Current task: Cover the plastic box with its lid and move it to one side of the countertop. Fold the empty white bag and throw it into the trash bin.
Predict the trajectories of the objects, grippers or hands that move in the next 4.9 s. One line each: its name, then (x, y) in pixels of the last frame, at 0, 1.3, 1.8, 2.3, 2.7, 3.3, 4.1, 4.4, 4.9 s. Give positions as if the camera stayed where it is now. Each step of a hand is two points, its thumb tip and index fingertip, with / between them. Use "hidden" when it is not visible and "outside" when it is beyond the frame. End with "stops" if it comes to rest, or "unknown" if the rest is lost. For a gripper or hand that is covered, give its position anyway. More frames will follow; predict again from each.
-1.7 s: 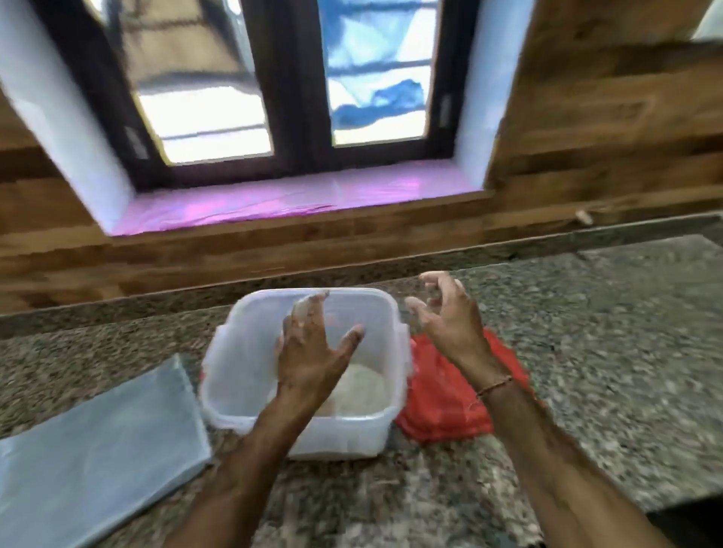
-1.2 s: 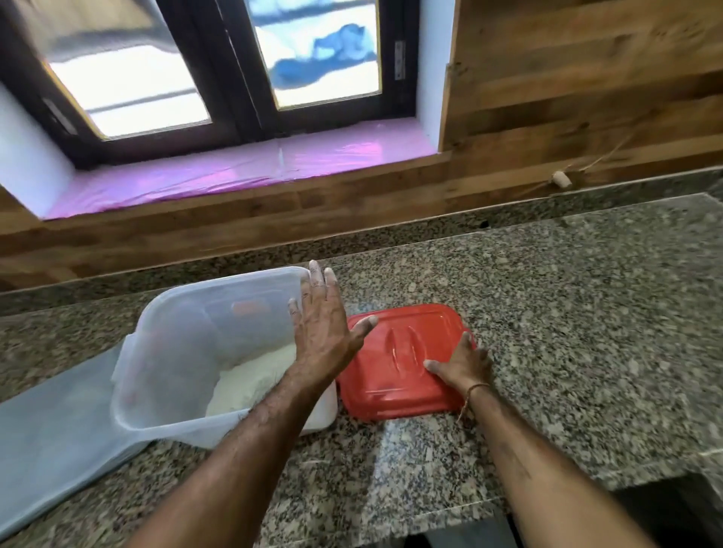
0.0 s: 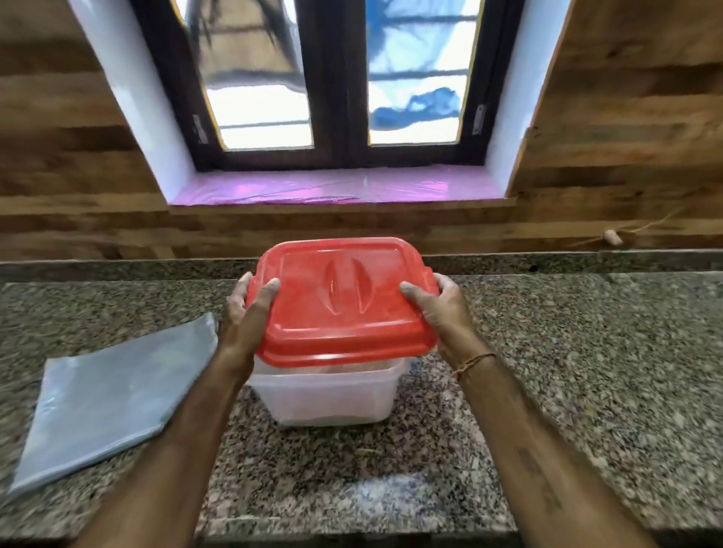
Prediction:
white plastic bag: (113, 398) (113, 398) (113, 398) (113, 398) (113, 398) (113, 398) (113, 398) (113, 398) (133, 395)
translucent plastic box: (331, 384) (331, 384) (331, 384) (327, 391) (330, 389) (337, 299) (341, 288) stops
red box lid: (342, 296) (326, 316) (327, 318) (321, 318) (324, 317) (333, 238) stops
left hand: (276, 276)/(252, 271) (268, 294)/(243, 279) (269, 300)/(253, 321) (260, 302)/(237, 305) (270, 306)/(254, 306) (297, 225)/(287, 234) (228, 297)/(197, 298) (124, 388)/(81, 384) (104, 414)/(78, 366)
right hand: (401, 286)/(416, 276) (383, 302)/(404, 286) (371, 309)/(406, 317) (388, 302)/(402, 310) (377, 303)/(393, 318) (374, 222)/(383, 248) (353, 287)/(348, 311) (186, 371)/(211, 369) (202, 377)/(216, 371)

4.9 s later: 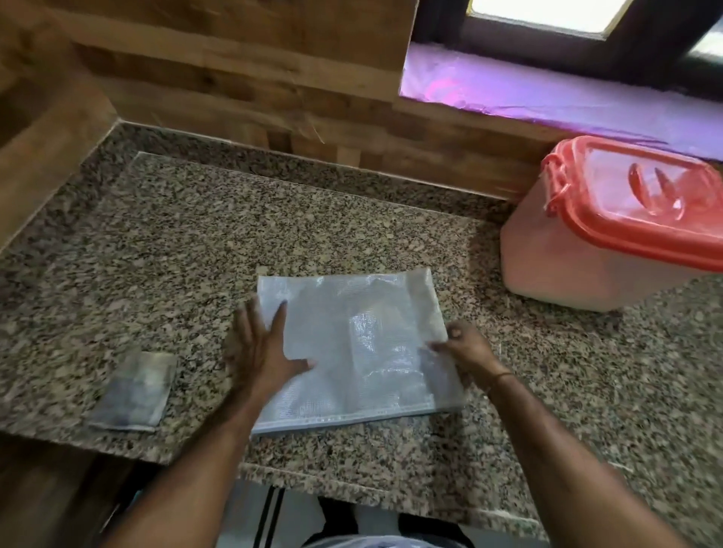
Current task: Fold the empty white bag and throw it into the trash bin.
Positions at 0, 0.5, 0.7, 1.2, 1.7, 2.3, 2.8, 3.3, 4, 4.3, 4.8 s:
white plastic bag: (352, 348) (352, 349) (350, 351) (354, 348) (363, 344) (381, 262) (362, 345) (370, 355) (388, 354) (394, 386) (290, 528)
left hand: (319, 362)/(281, 297) (320, 359)/(302, 289) (332, 334)/(315, 271) (318, 284)/(313, 277) (311, 305)/(299, 308) (307, 240)/(303, 264) (303, 347)/(281, 369) (350, 365)/(330, 306) (355, 328)/(358, 336) (354, 378)/(350, 369) outside
right hand: (431, 344)/(438, 336) (424, 290)/(427, 305) (435, 354)/(435, 354) (437, 356)/(436, 359) (422, 350)/(418, 352) (464, 271)/(452, 281) (433, 370)/(438, 381) (440, 359)/(454, 357) (433, 357)/(431, 365) (448, 354)/(435, 365) (362, 491)/(359, 501)

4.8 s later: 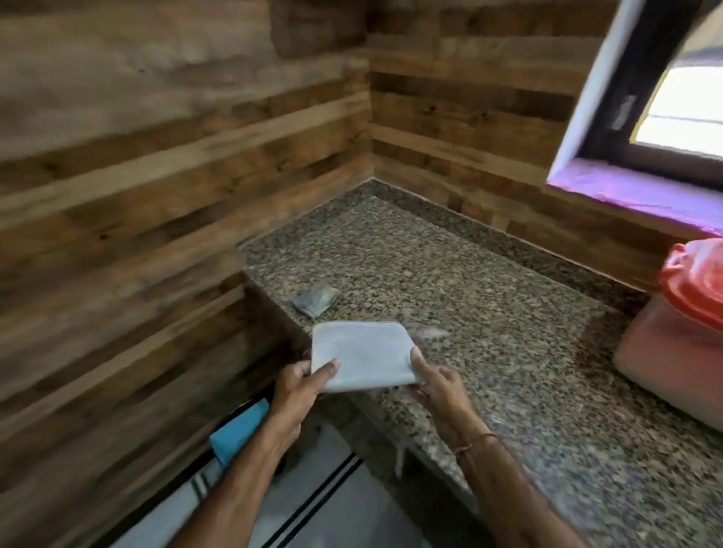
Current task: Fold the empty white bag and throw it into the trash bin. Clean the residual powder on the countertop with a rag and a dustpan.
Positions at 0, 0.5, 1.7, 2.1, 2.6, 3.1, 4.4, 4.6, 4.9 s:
white plastic bag: (364, 355) (252, 403) (226, 479) (243, 460) (254, 443) stops
small grey rag: (316, 299) (316, 299) (316, 299) (316, 299) (316, 299) (316, 299) (384, 321) (424, 367) (395, 309)
blue dustpan: (239, 432) (239, 432) (257, 431) (302, 425) (297, 435) (313, 412) (398, 497) (399, 496) (398, 486)
left hand: (337, 363)/(339, 369) (174, 408)/(174, 417) (199, 477)/(197, 481) (219, 452)/(216, 459) (230, 425)/(221, 426) (277, 357)/(265, 346) (383, 325)/(376, 315) (420, 376)/(422, 367) (392, 313)/(385, 303)
right hand: (408, 352)/(403, 378) (255, 409)/(254, 406) (251, 462)/(264, 457) (288, 448)/(299, 446) (284, 454)/(296, 464) (295, 422)/(305, 441) (369, 531)/(372, 536) (380, 530)/(381, 539) (385, 518)/(385, 531)

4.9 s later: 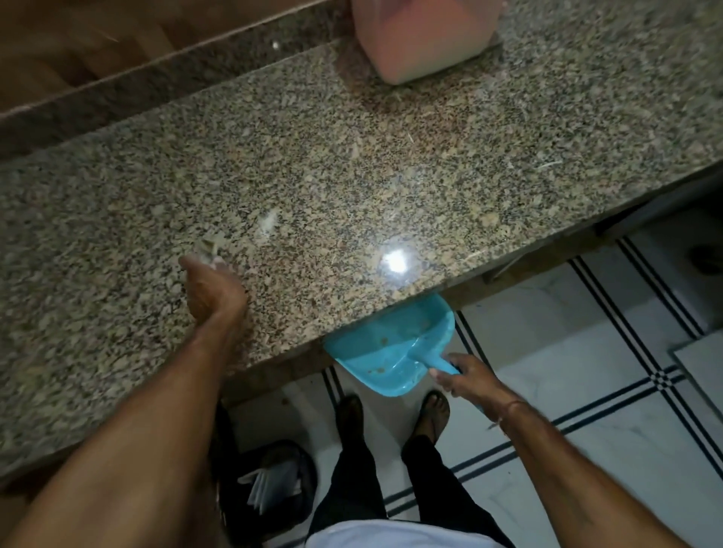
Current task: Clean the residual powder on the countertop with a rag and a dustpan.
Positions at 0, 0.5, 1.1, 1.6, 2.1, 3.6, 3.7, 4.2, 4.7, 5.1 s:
small grey rag: (208, 255) (256, 192) (303, 144) (377, 146) (423, 228) (394, 233) (449, 221) (407, 172) (444, 128) (413, 94)
blue dustpan: (393, 345) (399, 337) (443, 321) (469, 311) (455, 317) (488, 304) (505, 301) (532, 279) stops
left hand: (213, 262)/(191, 265) (257, 195)/(246, 186) (308, 147)/(299, 138) (382, 145)/(378, 140) (429, 223)/(429, 223) (405, 240)/(394, 230) (456, 229)/(447, 219) (421, 172)/(411, 166) (457, 126)/(450, 119) (429, 94)/(420, 85)
right hand: (428, 372)/(433, 375) (424, 362)/(433, 370) (458, 352)/(458, 354) (484, 346)/(489, 354) (484, 349)/(489, 354) (527, 339)/(531, 343) (535, 337)/(538, 343) (556, 315)/(561, 318) (549, 309)/(553, 309) (547, 304)/(551, 307)

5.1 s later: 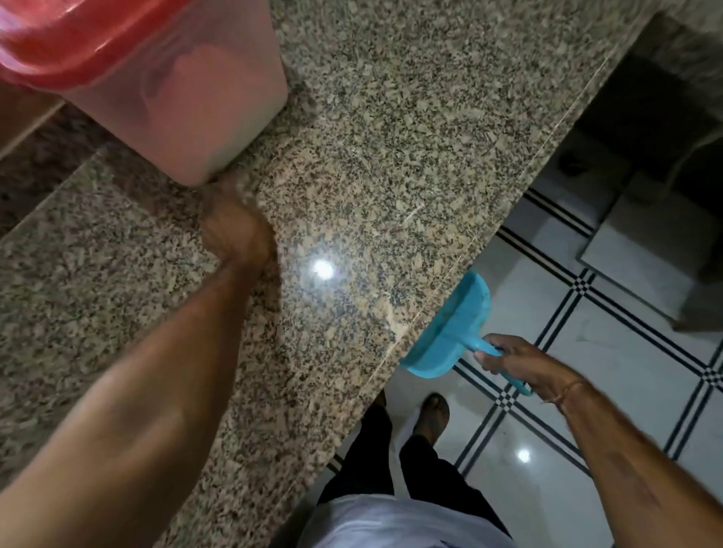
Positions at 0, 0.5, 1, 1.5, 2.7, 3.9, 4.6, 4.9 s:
small grey rag: (229, 190) (383, 202) (447, 213) (475, 194) (384, 277) (411, 325) (410, 323) (419, 319)
blue dustpan: (451, 328) (457, 324) (473, 311) (492, 285) (460, 340) (427, 390) (433, 380) (433, 377)
left hand: (245, 192)/(231, 181) (392, 202)/(389, 202) (448, 212)/(445, 218) (480, 181)/(471, 187) (382, 263)/(390, 268) (409, 336)/(407, 321) (405, 326)/(398, 319) (417, 335)/(412, 303)
right hand: (472, 354)/(477, 358) (475, 352)/(475, 356) (502, 353)/(504, 356) (525, 323)/(530, 325) (500, 390)/(494, 388) (476, 401)/(471, 398) (483, 395)/(476, 392) (490, 391)/(483, 386)

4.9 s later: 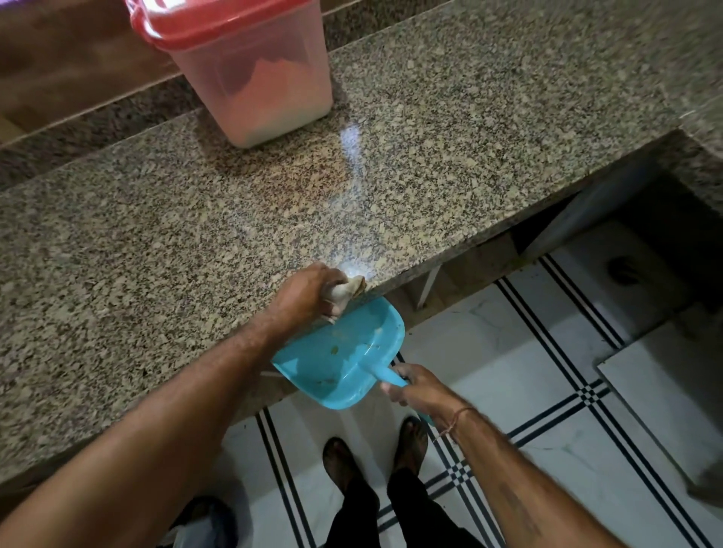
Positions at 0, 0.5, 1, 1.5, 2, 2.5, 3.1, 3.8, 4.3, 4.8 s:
small grey rag: (345, 294) (312, 260) (340, 274) (336, 291) (336, 293) (286, 384) outside outside outside outside
blue dustpan: (342, 353) (351, 344) (358, 347) (348, 357) (339, 362) (330, 385) outside outside outside outside
left hand: (336, 305)/(345, 279) (305, 258)/(306, 253) (336, 274)/(338, 273) (334, 299)/(332, 293) (338, 301)/(341, 289) (288, 391)/(285, 383) outside outside outside outside
right hand: (383, 384)/(382, 382) (389, 375)/(388, 371) (397, 383)/(397, 381) (384, 394)/(383, 391) (379, 394)/(377, 388) (366, 423)/(366, 425) outside outside outside outside/(211, 540)

